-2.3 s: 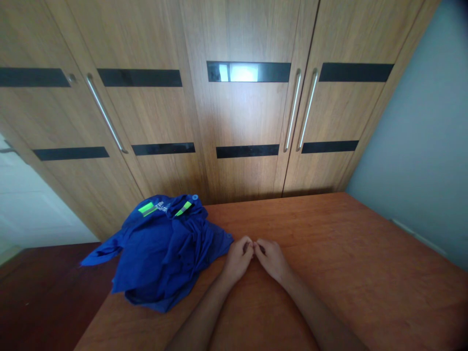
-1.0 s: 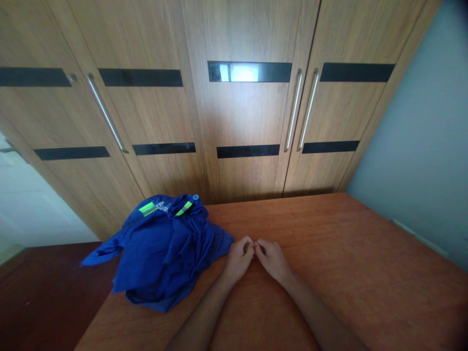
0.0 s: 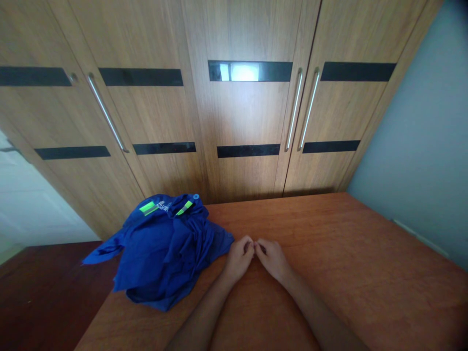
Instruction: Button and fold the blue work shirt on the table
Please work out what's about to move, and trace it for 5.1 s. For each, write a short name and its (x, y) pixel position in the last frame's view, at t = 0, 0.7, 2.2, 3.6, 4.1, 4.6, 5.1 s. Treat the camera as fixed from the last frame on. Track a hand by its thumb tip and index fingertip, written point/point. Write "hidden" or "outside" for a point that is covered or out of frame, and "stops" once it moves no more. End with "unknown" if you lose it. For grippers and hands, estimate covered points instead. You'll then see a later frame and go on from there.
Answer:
blue work shirt with neon stripes: (169, 245) (169, 245) hidden (253, 286) (267, 272) (273, 261) (274, 272)
right hand: (255, 244)/(255, 255) (255, 244)/(256, 255) (256, 241)/(259, 253) (299, 231)/(292, 229) (341, 154)/(341, 151) (295, 129)/(296, 126) (319, 234)/(317, 232)

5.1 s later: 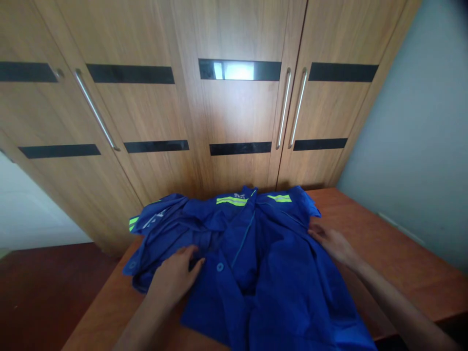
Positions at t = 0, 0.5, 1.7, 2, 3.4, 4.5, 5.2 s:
left hand: (202, 257)/(200, 251) (204, 256)/(208, 244) (231, 321)/(236, 278) (198, 273)/(196, 254) (254, 287)/(270, 263) unknown
right hand: (306, 226)/(305, 225) (304, 253)/(299, 234) (334, 255)/(327, 237) (387, 221)/(386, 208) (269, 259)/(259, 244) (266, 314)/(263, 317) (264, 289)/(272, 298)

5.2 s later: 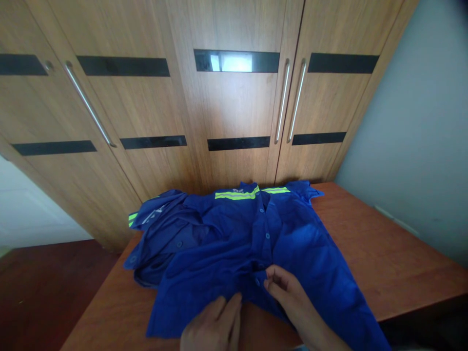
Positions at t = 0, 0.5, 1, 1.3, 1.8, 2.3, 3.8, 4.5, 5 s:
left hand: (232, 310)/(241, 297) (245, 295)/(238, 297) (246, 298)/(240, 287) (252, 301)/(247, 284) (253, 301)/(249, 283) (253, 307)/(253, 290) (257, 294)/(253, 284) (254, 293)/(241, 277) (245, 307)/(245, 290)
right hand: (263, 280)/(270, 289) (260, 283)/(264, 293) (262, 280)/(262, 291) (260, 281)/(260, 293) (258, 288)/(257, 290) (263, 286)/(265, 296) (268, 293)/(257, 284) (267, 286)/(260, 285) (270, 313)/(260, 316)

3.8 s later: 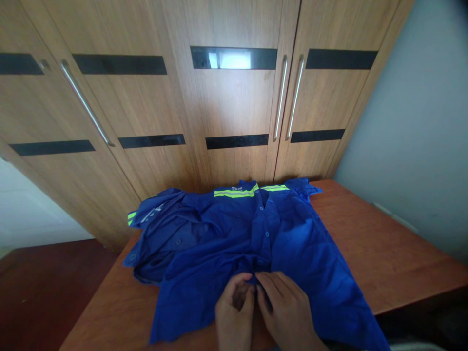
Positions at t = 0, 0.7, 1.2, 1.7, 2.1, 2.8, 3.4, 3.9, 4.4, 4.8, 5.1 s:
left hand: (255, 289)/(251, 279) (252, 288)/(240, 273) (244, 302)/(244, 285) (240, 303)/(246, 300) (245, 245)/(250, 246) (236, 245)/(237, 245) (253, 245)/(252, 251) stops
right hand: (266, 288)/(256, 279) (265, 281)/(258, 281) (268, 307)/(258, 310) (275, 264)/(268, 250) (263, 247)/(258, 224) (258, 257)/(255, 253) (277, 255)/(278, 251) (277, 257)/(283, 253) (282, 259)/(272, 251) (263, 251)/(261, 252) (268, 255)/(267, 259)

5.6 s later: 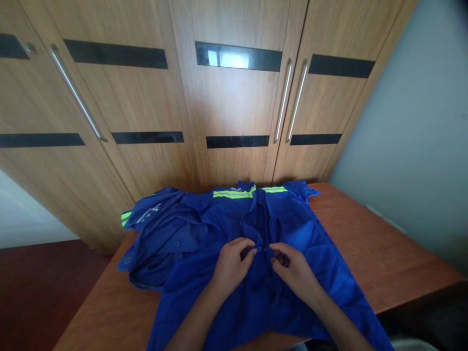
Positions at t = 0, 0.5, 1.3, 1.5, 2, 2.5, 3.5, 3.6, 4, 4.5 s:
left hand: (254, 251)/(258, 252) (254, 252)/(261, 252) (253, 254)/(259, 253) (253, 253)/(259, 252) (256, 251)/(259, 251) (254, 253)/(261, 252) (258, 255)/(260, 253) (259, 254)/(260, 254) (260, 255)/(257, 264) (255, 258)/(255, 265)
right hand: (274, 258)/(266, 252) (273, 260)/(264, 255) (269, 268)/(261, 257) (262, 267)/(257, 252) (267, 253)/(261, 258) (263, 255)/(259, 252) (267, 252)/(264, 258) (268, 252)/(265, 257) (266, 251)/(261, 255) (263, 254)/(260, 257)

